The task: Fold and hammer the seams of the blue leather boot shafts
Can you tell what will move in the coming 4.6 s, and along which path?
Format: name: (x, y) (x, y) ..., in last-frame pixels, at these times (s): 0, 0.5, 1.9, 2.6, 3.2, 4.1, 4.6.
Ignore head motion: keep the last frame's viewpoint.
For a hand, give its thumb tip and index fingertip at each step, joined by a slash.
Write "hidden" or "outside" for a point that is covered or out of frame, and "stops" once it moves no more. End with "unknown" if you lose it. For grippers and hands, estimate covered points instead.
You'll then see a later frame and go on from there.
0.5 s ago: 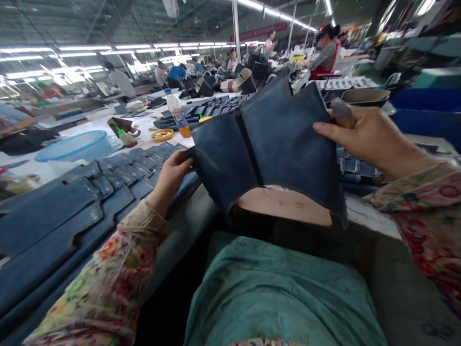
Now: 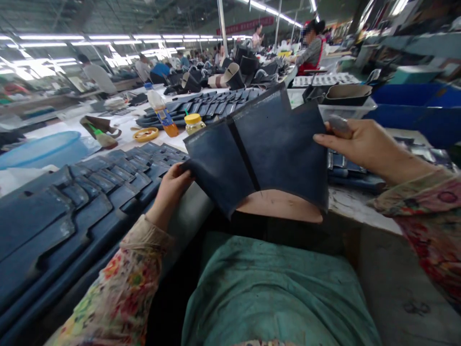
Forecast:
blue leather boot shaft: (261, 154) (269, 206) (275, 215) (271, 211) (265, 210) (263, 207) (266, 211)
right hand: (313, 139)/(324, 145) (329, 199)/(332, 202) (328, 226)/(321, 224) (331, 220)/(326, 211) (321, 201)/(317, 196) (309, 210)/(303, 202) (278, 206)/(272, 198)

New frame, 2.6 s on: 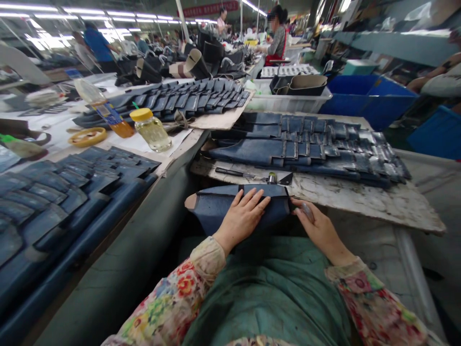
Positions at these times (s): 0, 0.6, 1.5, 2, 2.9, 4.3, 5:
blue leather boot shaft: (241, 211) (236, 210) (232, 209) (236, 213) (237, 216) stops
left hand: (261, 213)/(269, 200) (275, 207)/(280, 199) (264, 207)/(267, 198) (237, 209)/(241, 197) (236, 214)/(235, 199) (221, 208)/(225, 199) (229, 203)/(234, 200)
right hand: (297, 212)/(292, 202) (288, 194)/(284, 188) (276, 205)/(271, 197) (247, 205)/(241, 198) (247, 206)/(242, 200) (248, 206)/(243, 201) (247, 202)/(241, 200)

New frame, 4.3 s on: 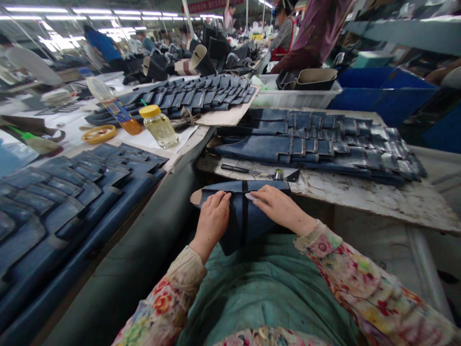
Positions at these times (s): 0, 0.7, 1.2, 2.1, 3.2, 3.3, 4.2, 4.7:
blue leather boot shaft: (243, 213) (242, 214) (243, 213) (242, 213) (248, 213) (250, 214) (235, 215) (226, 217)
left hand: (228, 204)/(231, 194) (236, 199)/(241, 196) (237, 202)/(244, 196) (236, 205)/(241, 198) (242, 203)/(248, 191) (243, 203)/(249, 191) (219, 206)/(225, 194) (197, 204)/(201, 193)
right hand: (255, 201)/(249, 197) (253, 197)/(248, 196) (254, 197)/(249, 196) (247, 193)/(241, 189) (274, 197)/(267, 189) (286, 197)/(279, 188) (232, 199)/(226, 196) (205, 196)/(201, 195)

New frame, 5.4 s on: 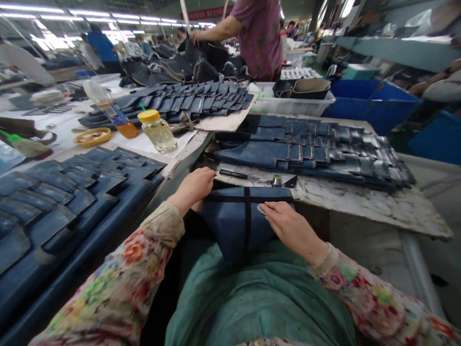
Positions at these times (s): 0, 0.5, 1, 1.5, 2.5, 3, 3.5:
blue leather boot shaft: (243, 219) (255, 211) (252, 215) (252, 218) (256, 219) (252, 218) (257, 218)
small hammer with black handle: (254, 178) (258, 177) (231, 163) (232, 209) (251, 204) (231, 208) (232, 199)
left hand: (212, 181)/(216, 179) (248, 180)/(246, 175) (224, 182)/(215, 189) (219, 219)/(214, 229) (240, 215)/(232, 225) (222, 220)/(216, 232) (218, 215)/(211, 221)
right hand: (268, 217)/(259, 207) (271, 218)/(262, 207) (275, 222)/(266, 208) (278, 224)/(268, 210) (281, 228)/(271, 213) (280, 229)/(271, 214) (278, 224)/(276, 205)

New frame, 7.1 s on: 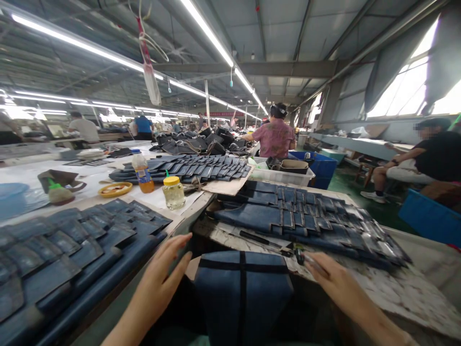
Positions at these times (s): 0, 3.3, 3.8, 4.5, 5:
blue leather boot shaft: hidden hidden (202, 152) (219, 200) (222, 240)

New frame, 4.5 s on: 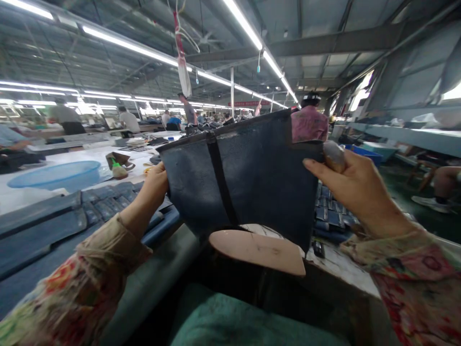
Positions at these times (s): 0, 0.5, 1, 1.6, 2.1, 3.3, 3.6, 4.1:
blue leather boot shaft: (241, 178) (241, 217) (245, 218) (258, 263) (255, 263) (254, 264) (255, 265) (252, 259)
left hand: (185, 167)/(186, 165) (201, 211)/(200, 207) (206, 208)/(209, 209) (224, 215)/(226, 212) (269, 249)/(276, 241) (285, 264)/(291, 256) (297, 272)/(302, 263) (297, 266)/(301, 258)
right hand: (307, 162)/(328, 173) (278, 193)/(283, 196) (279, 191)/(285, 194) (285, 224)/(283, 226) (309, 287)/(301, 271) unknown

